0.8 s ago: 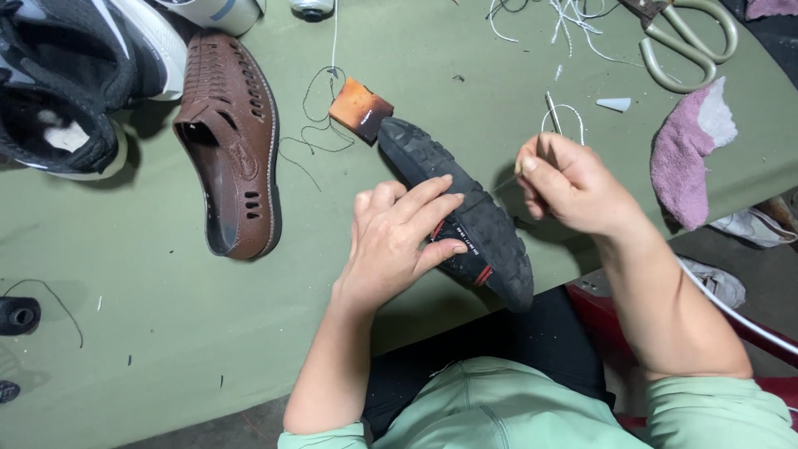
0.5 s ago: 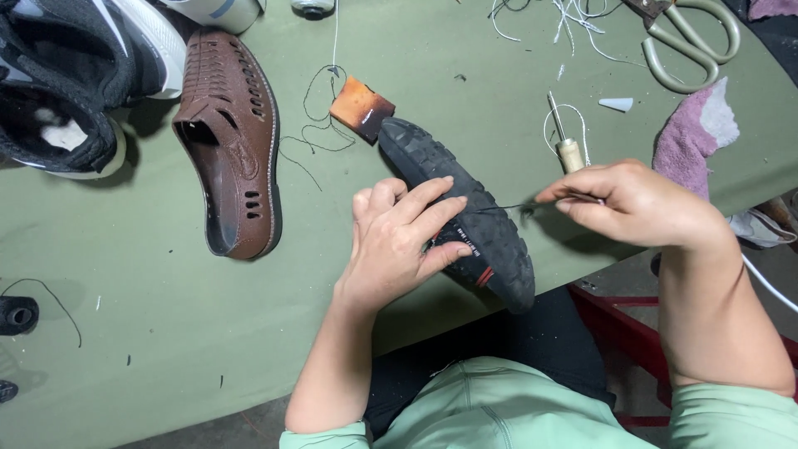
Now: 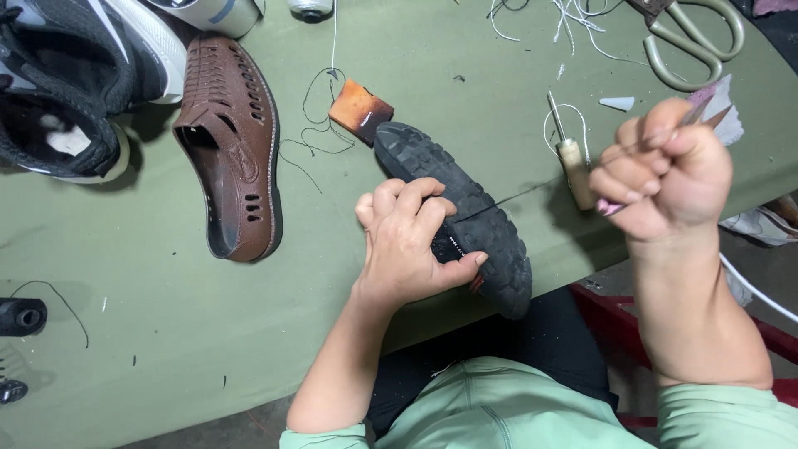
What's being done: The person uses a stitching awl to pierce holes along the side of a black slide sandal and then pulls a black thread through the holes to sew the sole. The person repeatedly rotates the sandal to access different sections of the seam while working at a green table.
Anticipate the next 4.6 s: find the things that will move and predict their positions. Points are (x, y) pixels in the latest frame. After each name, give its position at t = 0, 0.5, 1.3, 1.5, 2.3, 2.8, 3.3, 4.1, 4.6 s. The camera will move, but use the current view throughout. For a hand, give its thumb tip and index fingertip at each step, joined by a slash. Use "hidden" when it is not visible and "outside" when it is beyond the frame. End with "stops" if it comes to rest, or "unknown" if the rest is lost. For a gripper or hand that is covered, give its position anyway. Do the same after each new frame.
black slide sandal with red stripes: (458, 217) (465, 212) (467, 210) (468, 210) (465, 209) (476, 205) stops
black sewing thread: (524, 193) (524, 168) (488, 200) (482, 199) (453, 211) (463, 214) stops
small pink thread snips: (661, 156) (646, 117) hidden hidden hidden hidden hidden hidden (475, 211)
left hand: (484, 254)/(447, 216) (477, 250)/(458, 203) (445, 225)/(446, 231) (432, 224)/(437, 233) (432, 215)/(431, 211) (446, 223)/(448, 224) (445, 220)/(449, 224) (447, 222)/(444, 228) (448, 225)/(442, 229)
right hand: (656, 138)/(662, 148) (644, 81)/(656, 81) (496, 210)/(493, 206) (496, 207)/(481, 192) (496, 206)/(492, 203) (501, 203)/(498, 192) (485, 226)/(484, 201) (480, 217)/(502, 211) (479, 225)/(494, 193)

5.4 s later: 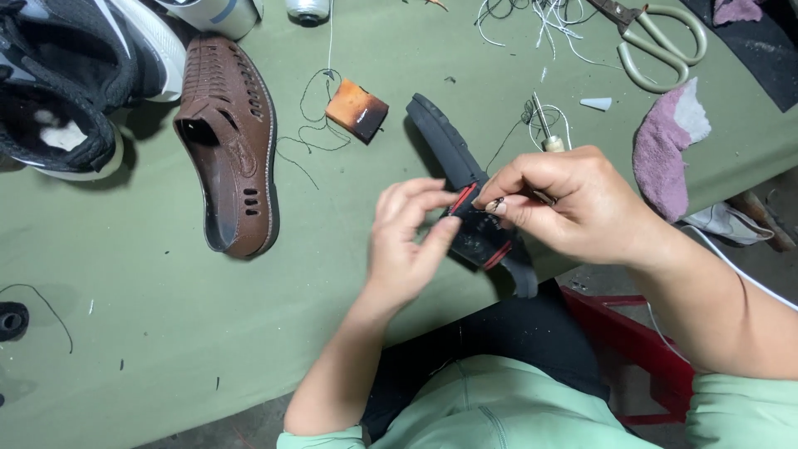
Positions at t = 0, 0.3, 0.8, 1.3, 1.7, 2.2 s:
black slide sandal with red stripes: (471, 197) (470, 202) (466, 205) (464, 201) (457, 206) (459, 208)
black sewing thread: (481, 210) (487, 202) (496, 191) (471, 238) (458, 219) (442, 200)
small pink thread snips: (541, 196) (558, 192) (576, 178) (522, 172) (489, 169) (456, 165)
left hand: (453, 218)/(455, 201) (473, 201)/(478, 197) (467, 208)/(461, 190) (452, 208)/(473, 221) (438, 216)/(449, 215) (433, 213)/(443, 215)
right hand: (497, 203)/(488, 201) (507, 197)/(502, 196) (527, 179)/(516, 180) (494, 279)/(483, 271) (478, 218)/(476, 213) (444, 176)/(441, 172)

